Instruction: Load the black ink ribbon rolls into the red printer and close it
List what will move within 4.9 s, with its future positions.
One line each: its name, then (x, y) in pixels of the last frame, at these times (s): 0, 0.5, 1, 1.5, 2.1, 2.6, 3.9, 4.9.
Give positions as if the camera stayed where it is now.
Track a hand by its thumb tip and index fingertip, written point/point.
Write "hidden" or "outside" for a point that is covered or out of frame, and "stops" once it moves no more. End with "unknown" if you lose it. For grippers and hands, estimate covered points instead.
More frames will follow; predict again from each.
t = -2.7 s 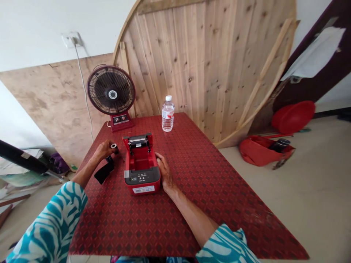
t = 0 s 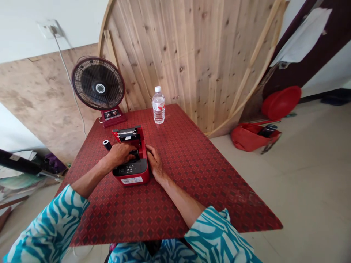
thicker black ink ribbon roll: (133, 155) (134, 157) (132, 158) (132, 158) (133, 158) (131, 158) (128, 161) hidden
left hand: (133, 157)/(137, 153) (130, 161)/(134, 155) (113, 160)/(120, 156) (114, 160)/(118, 155) (130, 161)/(133, 157) (129, 168)/(134, 168) (126, 184)/(135, 180) (117, 156)/(118, 149)
right hand: (148, 152)/(144, 145) (148, 152)/(144, 146) (148, 152)/(145, 146) (148, 152)/(145, 146) (148, 152)/(145, 146) (148, 152)/(145, 146) (147, 127)/(142, 126) (144, 152)/(141, 145)

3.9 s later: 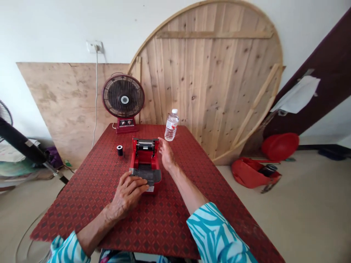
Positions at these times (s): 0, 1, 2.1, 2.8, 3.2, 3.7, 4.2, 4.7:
left hand: (141, 189)/(150, 187) (134, 160)/(132, 155) (133, 171)/(135, 156) stops
right hand: (165, 140)/(158, 138) (158, 163)/(156, 155) (161, 165)/(158, 160) stops

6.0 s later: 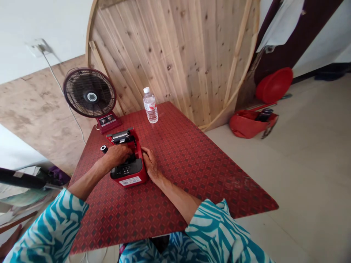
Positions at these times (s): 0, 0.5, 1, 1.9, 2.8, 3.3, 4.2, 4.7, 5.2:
thicker black ink ribbon roll: (129, 157) (130, 156) (106, 155) (96, 165) (95, 159) stops
thinner black ink ribbon roll: (104, 150) (104, 150) (104, 150) (104, 150) (104, 150) (104, 150) (129, 149) (131, 156) (129, 157)
left hand: (127, 157)/(132, 157) (127, 159)/(133, 156) (107, 159)/(107, 151) (98, 164)/(98, 161) (94, 154)/(95, 149) (103, 151)/(102, 149) (129, 153)/(132, 148) (130, 158)/(133, 156) (129, 165)/(135, 163)

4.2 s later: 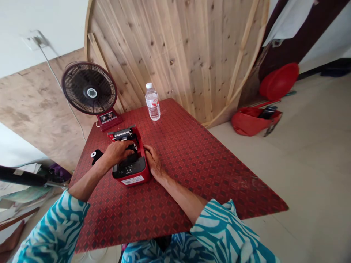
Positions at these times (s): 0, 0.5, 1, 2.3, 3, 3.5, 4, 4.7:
thinner black ink ribbon roll: (131, 147) (133, 155) (131, 156) (132, 157) (129, 156) (125, 161) (125, 163) hidden
left hand: (132, 152)/(135, 147) (132, 156)/(136, 154) (132, 164)/(137, 162) (126, 155)/(130, 156) (127, 174)/(133, 173) (125, 180)/(133, 177) (124, 182)/(133, 178) (120, 173)/(120, 164)
right hand: (147, 152)/(142, 146) (147, 151)/(142, 146) (147, 151)/(142, 146) (147, 152)/(142, 146) (146, 151)/(142, 146) (148, 142)/(147, 137) (143, 136)/(139, 142) (143, 152)/(140, 145)

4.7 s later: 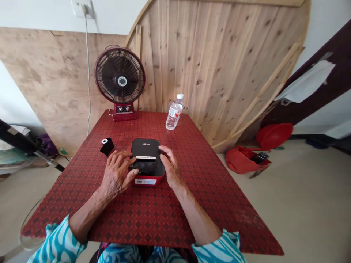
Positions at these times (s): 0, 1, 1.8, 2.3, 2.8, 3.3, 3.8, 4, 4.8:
thicker black ink ribbon roll: (106, 145) (106, 145) (106, 145) (106, 145) (106, 145) (106, 145) (106, 145) (109, 146) (125, 189)
thinner black ink ribbon roll: hidden hidden (148, 158) (145, 153) (119, 130) (122, 139) stops
left hand: (136, 169)/(137, 160) (132, 163)/(134, 151) (142, 153)/(147, 152) (143, 158)/(147, 155) (120, 134)/(118, 123) (123, 141)/(122, 137) (106, 140)/(107, 139) (108, 142)/(107, 140) (120, 179)/(127, 177)

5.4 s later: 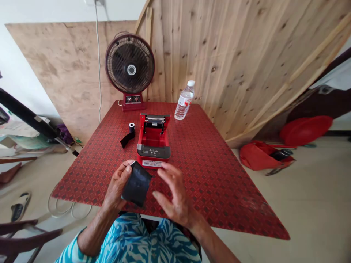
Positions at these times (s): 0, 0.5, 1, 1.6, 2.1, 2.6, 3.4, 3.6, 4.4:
thicker black ink ribbon roll: (132, 175) (129, 188) (115, 196) (119, 191) (137, 174) (154, 165) (156, 133) (157, 135) (160, 138)
left hand: (133, 167)/(135, 165) (125, 179)/(134, 172) (120, 192)/(126, 176) (127, 193)/(126, 179) (136, 176)/(139, 168) (149, 193)/(144, 169) (155, 141)/(159, 135) (152, 144)/(156, 140) (153, 147)/(154, 147)
right hand: (157, 188)/(160, 168) (165, 174)/(160, 170) unknown

